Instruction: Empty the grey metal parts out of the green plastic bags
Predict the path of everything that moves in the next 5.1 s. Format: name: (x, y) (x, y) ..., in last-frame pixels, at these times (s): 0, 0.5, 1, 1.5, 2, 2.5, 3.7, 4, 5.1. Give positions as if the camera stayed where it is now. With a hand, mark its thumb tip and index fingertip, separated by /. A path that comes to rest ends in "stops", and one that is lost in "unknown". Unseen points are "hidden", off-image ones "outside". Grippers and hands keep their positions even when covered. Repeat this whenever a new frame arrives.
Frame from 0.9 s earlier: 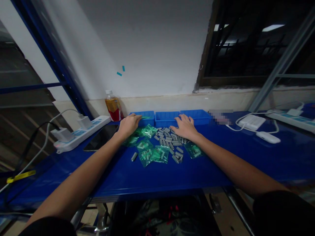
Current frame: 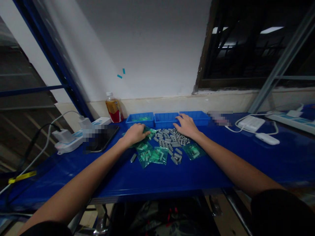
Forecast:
green plastic bag: (149, 133) (162, 129) (156, 129) (162, 129) (157, 131) (162, 127) (162, 123) (155, 127) (161, 131)
left hand: (150, 132)/(146, 129) (156, 131)/(159, 131) (152, 122)/(156, 134) (161, 135)/(161, 136) (153, 120)/(155, 134) (158, 130)/(159, 130) (156, 131)/(159, 129) (152, 121)/(156, 134) (163, 135)/(160, 135)
right hand: (175, 124)/(176, 119) (164, 121)/(162, 130) (164, 130)/(157, 130) (163, 126)/(162, 134) (162, 134)/(156, 130) (165, 122)/(163, 130) (165, 127)/(166, 135) (164, 132)/(157, 130) (164, 130)/(160, 132)

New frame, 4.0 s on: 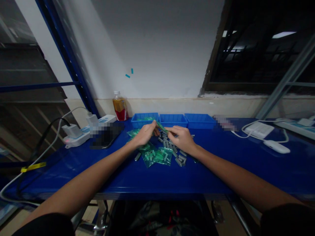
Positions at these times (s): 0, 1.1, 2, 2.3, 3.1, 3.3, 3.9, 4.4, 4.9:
green plastic bag: (160, 127) (166, 131) (167, 131) (161, 129) (161, 128) (162, 128) (164, 128) (161, 128) (165, 128)
left hand: (158, 121)/(160, 134) (169, 136)/(165, 136) (166, 138)/(168, 133) (159, 122)/(160, 133) (161, 122)/(163, 133) (162, 124)/(161, 131) (160, 131)/(164, 128) (159, 122)/(162, 133) (162, 131)/(163, 129)
right hand: (169, 132)/(163, 130) (169, 130)/(165, 133) (169, 126)/(167, 130) (167, 133)/(161, 130) (168, 131)/(163, 130) (170, 132)/(162, 128) (171, 125)/(167, 129) (168, 129)/(163, 129) (170, 124)/(168, 130)

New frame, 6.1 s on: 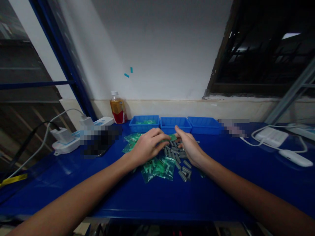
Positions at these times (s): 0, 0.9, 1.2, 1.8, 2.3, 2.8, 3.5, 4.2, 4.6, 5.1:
green plastic bag: (172, 138) (171, 133) (167, 134) (146, 122) (143, 123) stops
green plastic bag: hidden hidden hidden (144, 140) (147, 139) (172, 139) (167, 134) (164, 139) (170, 136) (166, 141)
left hand: (168, 144)/(170, 141) (164, 141)/(169, 140) (164, 130)/(165, 139) (142, 117)/(139, 116) (145, 137)/(142, 136) (167, 144)/(169, 145) (163, 133)/(164, 131) (162, 133)/(162, 138) (168, 143)/(171, 141) (166, 132)/(164, 141)
right hand: (175, 128)/(174, 140) (174, 128)/(169, 135) (171, 136)/(167, 136) (165, 144)/(160, 139) (163, 150)/(160, 148) (172, 131)/(170, 139) (171, 133)/(168, 137) (171, 140)/(163, 134) (172, 130)/(167, 136) (173, 141)/(161, 136)

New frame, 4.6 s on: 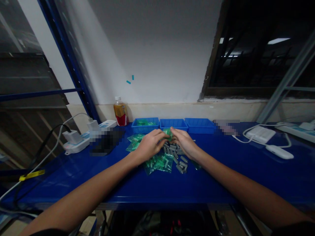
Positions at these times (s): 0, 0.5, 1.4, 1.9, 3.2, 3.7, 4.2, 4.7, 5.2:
green plastic bag: (167, 133) (164, 137) (163, 138) (149, 119) (146, 122) stops
green plastic bag: hidden hidden hidden (140, 140) (161, 131) (169, 133) (159, 128) (166, 134) (161, 128)
left hand: (166, 141)/(169, 139) (165, 131)/(163, 139) (163, 130)/(164, 141) (147, 118)/(146, 122) (160, 136)/(162, 129) (166, 139)/(167, 136) (157, 127)/(157, 130) (166, 133)/(166, 139) (159, 128)/(157, 131)
right hand: (170, 129)/(166, 135) (171, 139)/(160, 135) (170, 140)/(159, 138) (169, 140)/(165, 141) (167, 132)/(165, 143) (171, 133)/(169, 136) (164, 141)/(162, 136) (168, 134)/(164, 136) (169, 136)/(166, 134)

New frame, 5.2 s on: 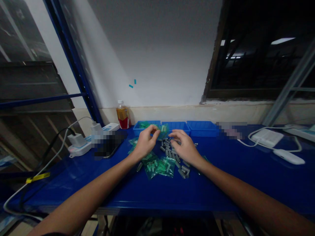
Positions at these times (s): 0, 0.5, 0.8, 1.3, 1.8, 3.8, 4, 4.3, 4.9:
green plastic bag: (163, 131) (169, 139) (165, 139) (171, 136) (165, 138) (149, 126) stops
left hand: (160, 132)/(159, 135) (169, 140)/(167, 146) (161, 132)/(162, 141) (171, 148)/(171, 150) (164, 134)/(161, 138) unknown
right hand: (171, 140)/(168, 137) (169, 139)/(169, 145) (171, 143)/(163, 138) (169, 136)/(167, 144) (173, 144)/(166, 130) (166, 147)/(165, 143) (168, 146)/(167, 143) (169, 147)/(169, 149) (162, 151)/(162, 149)

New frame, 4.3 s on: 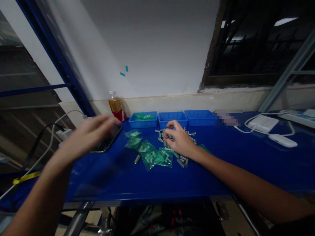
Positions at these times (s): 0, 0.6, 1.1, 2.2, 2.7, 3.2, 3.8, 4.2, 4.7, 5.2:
green plastic bag: (132, 134) (137, 133) (163, 138) (160, 133) (157, 127) (165, 129) (167, 133) (162, 132) (164, 131) (160, 130)
left hand: (127, 129)/(123, 128) (138, 136)/(134, 130) (156, 138)/(160, 135) (156, 129)/(155, 130) (152, 127)/(153, 127) (156, 135)/(161, 136) (152, 140)/(162, 139) (160, 130)/(160, 138) (157, 133)/(163, 131) (155, 124)/(159, 139)
right hand: (167, 138)/(166, 140) (159, 143)/(159, 140) (163, 132)/(162, 132) (164, 135)/(164, 135) (171, 136)/(167, 134) (171, 123)/(166, 132) (170, 130)/(167, 124) (166, 137)/(163, 140) (168, 124)/(166, 134) (163, 136)/(166, 142)

